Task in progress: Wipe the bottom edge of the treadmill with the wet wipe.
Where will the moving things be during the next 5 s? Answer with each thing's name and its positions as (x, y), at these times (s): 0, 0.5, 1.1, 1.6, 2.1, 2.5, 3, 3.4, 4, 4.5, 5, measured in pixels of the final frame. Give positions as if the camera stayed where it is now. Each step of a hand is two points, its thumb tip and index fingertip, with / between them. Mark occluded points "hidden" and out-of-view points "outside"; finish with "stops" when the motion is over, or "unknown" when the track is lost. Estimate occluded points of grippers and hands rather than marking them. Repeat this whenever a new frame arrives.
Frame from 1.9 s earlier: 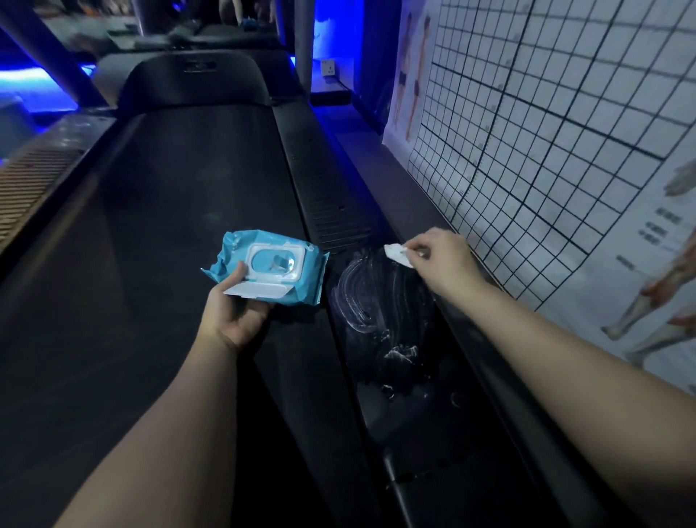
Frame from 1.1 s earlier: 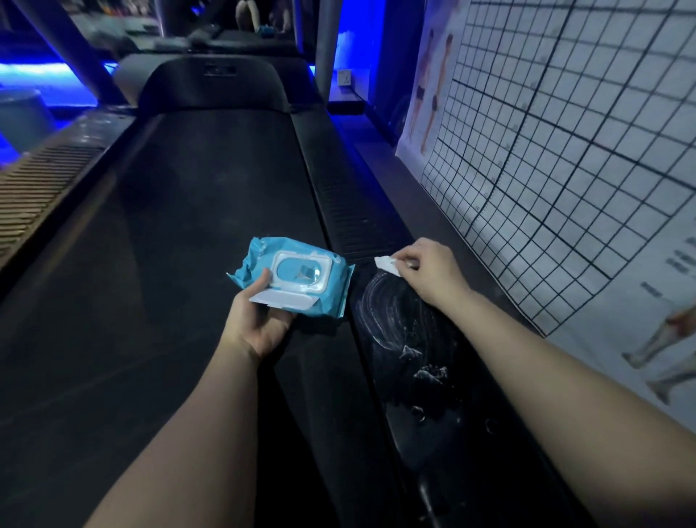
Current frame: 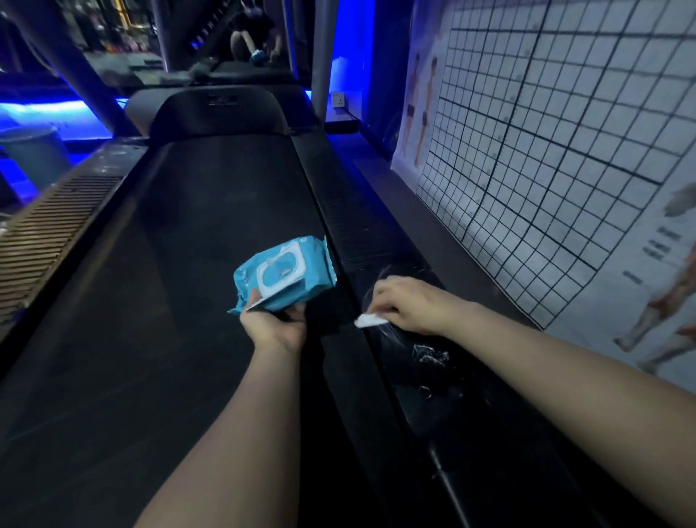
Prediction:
blue wet wipe pack: (283, 274) (280, 284) (31, 275) hidden hidden outside (170, 266) (212, 245) (207, 287) (203, 298) (193, 306)
white wet wipe: (370, 320) (413, 285) (324, 298) outside hidden hidden hidden hidden hidden hidden hidden
left hand: (262, 283)/(274, 269) (256, 291)/(268, 279) (136, 288)/(158, 274) outside outside (111, 213)/(151, 216) (222, 272)/(242, 275) (245, 264)/(242, 259) (235, 282)/(234, 282) (237, 287)/(242, 288) (232, 295)/(243, 294)
right hand: (376, 315)/(368, 316) (424, 284)/(417, 280) (328, 294)/(329, 303) outside outside (131, 242)/(137, 229) (259, 273)/(251, 269) (283, 270)/(277, 275) (282, 307)/(295, 309) (261, 299)/(264, 301) (260, 302)/(261, 306)

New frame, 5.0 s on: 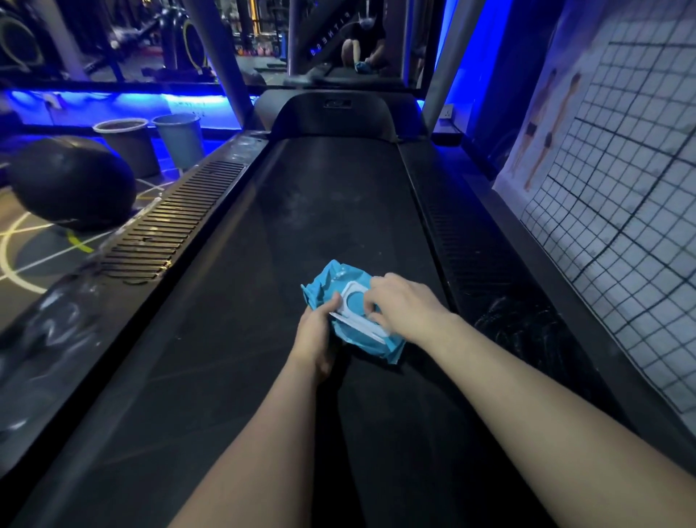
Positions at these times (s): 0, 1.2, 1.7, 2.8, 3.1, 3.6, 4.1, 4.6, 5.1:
blue wet wipe pack: (351, 310) (390, 317) (390, 317) (390, 317) (390, 317) (390, 317) (390, 317) (360, 316) (348, 316)
white wet wipe: hidden (407, 267) (433, 254) (412, 254) (423, 249) (504, 229) (588, 246) (506, 296) (519, 340)
white wet wipe: hidden hidden hidden hidden hidden (337, 247) (330, 271) (323, 294) (323, 294)
left hand: (341, 295)/(346, 295) (303, 270)/(272, 267) (445, 250)/(438, 244) (411, 235)/(415, 238) (419, 232)/(416, 237) (295, 220)/(307, 226) (362, 263)/(340, 275) (415, 309)/(396, 285) (436, 332)/(432, 306)
right hand: (369, 309)/(369, 313) (414, 258)/(403, 257) (444, 246)/(429, 249) (424, 241)/(427, 245) (437, 234)/(437, 235) (532, 223)/(520, 217) (610, 229)/(597, 229) (494, 297)/(480, 292) (520, 357)/(493, 351)

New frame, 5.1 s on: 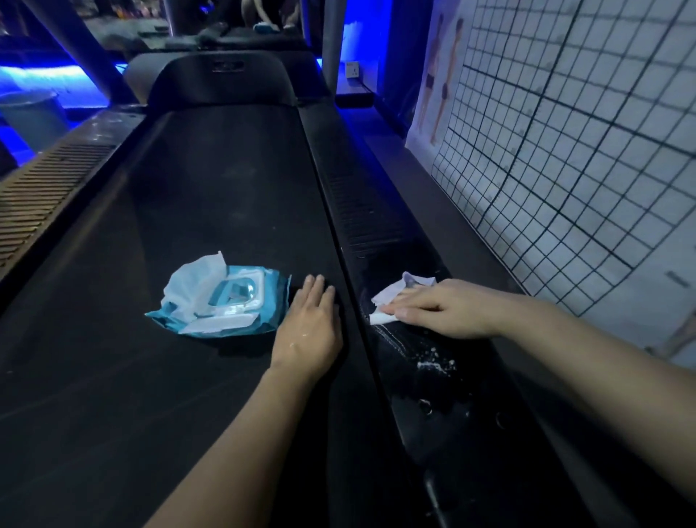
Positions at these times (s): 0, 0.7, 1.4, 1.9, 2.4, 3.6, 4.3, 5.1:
white wet wipe: (398, 296) (437, 311) (415, 310) (436, 362) (397, 262) (419, 338) (452, 421) (465, 361)
right hand: (398, 313)/(378, 311) (459, 325)/(422, 322) (409, 306)/(397, 272) (437, 373)/(408, 343) (399, 247)/(388, 243) (430, 327)/(410, 319) (449, 412)/(426, 412) (473, 355)/(453, 343)

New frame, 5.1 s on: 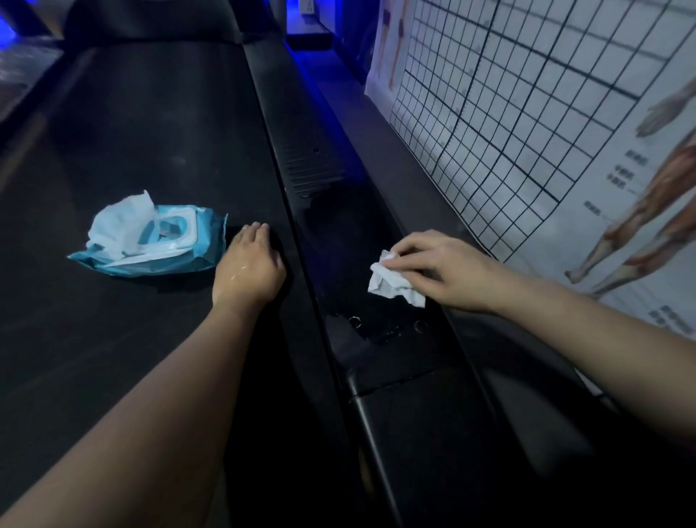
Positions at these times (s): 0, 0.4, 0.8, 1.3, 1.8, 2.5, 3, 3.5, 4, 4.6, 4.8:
blue wet wipe pack: (159, 242) (159, 242) (159, 242) (159, 242) (159, 242) (159, 242) (159, 242) (168, 242) (87, 279) (73, 297) outside
white wet wipe: (394, 281) (404, 325) (399, 249) (378, 346) (368, 284) (361, 281) (335, 262) (223, 209) (148, 203) (87, 216) outside
white wet wipe: (122, 223) (122, 223) (122, 223) (122, 223) (122, 223) (122, 223) (122, 223) (120, 220) (61, 247) (65, 249) outside
left hand: (267, 249)/(257, 223) (266, 251)/(258, 225) (268, 251)/(265, 218) (270, 252)/(271, 229) (270, 251)/(271, 229) (271, 252)/(271, 229) (263, 253)/(269, 226) (153, 273)/(114, 238) outside/(37, 231) (35, 286)/(40, 290) outside
right hand: (400, 275)/(383, 267) (417, 313)/(403, 308) (421, 247)/(396, 237) (383, 345)/(370, 337) (370, 279)/(368, 279) (366, 276)/(366, 276) (338, 256)/(338, 261) (227, 199)/(226, 207) (153, 193)/(150, 202) (88, 220)/(89, 222) outside

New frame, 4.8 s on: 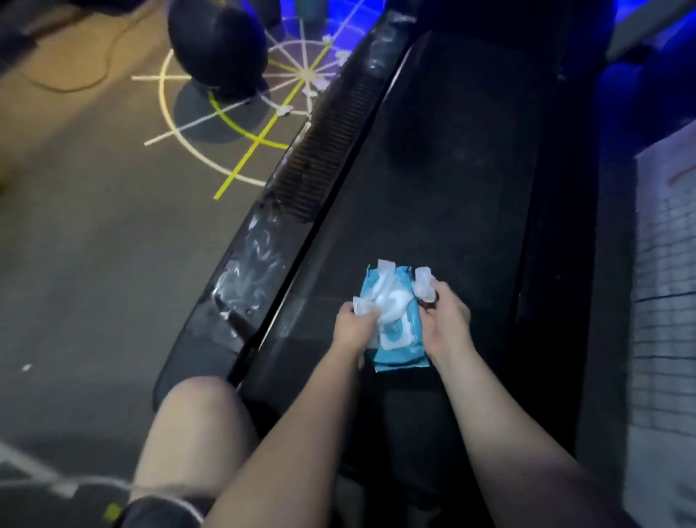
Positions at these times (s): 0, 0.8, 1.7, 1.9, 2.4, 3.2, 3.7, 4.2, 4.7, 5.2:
blue wet wipe pack: (395, 324) outside outside outside outside outside outside outside outside outside
white wet wipe: (424, 284) outside outside outside outside outside outside outside outside outside
white wet wipe: (386, 296) outside outside outside outside outside outside outside outside outside
left hand: (378, 314)/(370, 309) outside outside outside outside outside outside outside outside outside
right hand: (422, 284)/(420, 285) outside outside outside outside outside outside outside outside outside

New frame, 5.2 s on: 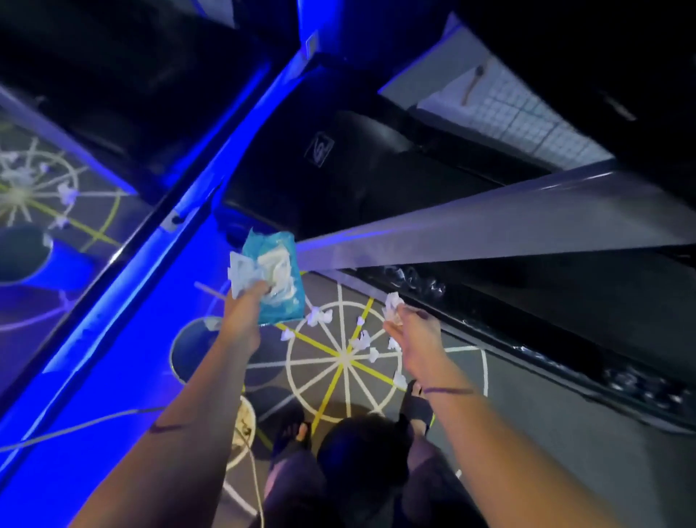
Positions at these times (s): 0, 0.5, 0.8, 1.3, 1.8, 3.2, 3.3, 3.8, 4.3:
blue wet wipe pack: (271, 279) (303, 274) (316, 269) (341, 302) (381, 308) (344, 309) (345, 308) (345, 307) (346, 317)
white wet wipe: (394, 308) (389, 292) (379, 289) (399, 289) (411, 287) (384, 253) (381, 249) (367, 252) (385, 261)
white wet wipe: (277, 272) (305, 273) (313, 271) (343, 301) (379, 305) (347, 308) (347, 307) (346, 306) (347, 315)
left hand: (271, 284)/(263, 279) (302, 287)/(309, 282) (305, 280)/(320, 283) (334, 310)/(336, 299) (379, 300)/(378, 297) (341, 313)/(342, 307) (341, 313)/(342, 306) (340, 311)/(341, 304) (343, 320)/(342, 314)
right hand: (399, 314)/(400, 309) (391, 296)/(390, 293) (382, 287)/(380, 293) (404, 288)/(401, 291) (416, 287)/(414, 290) (385, 250)/(385, 251) (379, 245)/(381, 247) (374, 254)/(366, 253) (390, 259)/(385, 258)

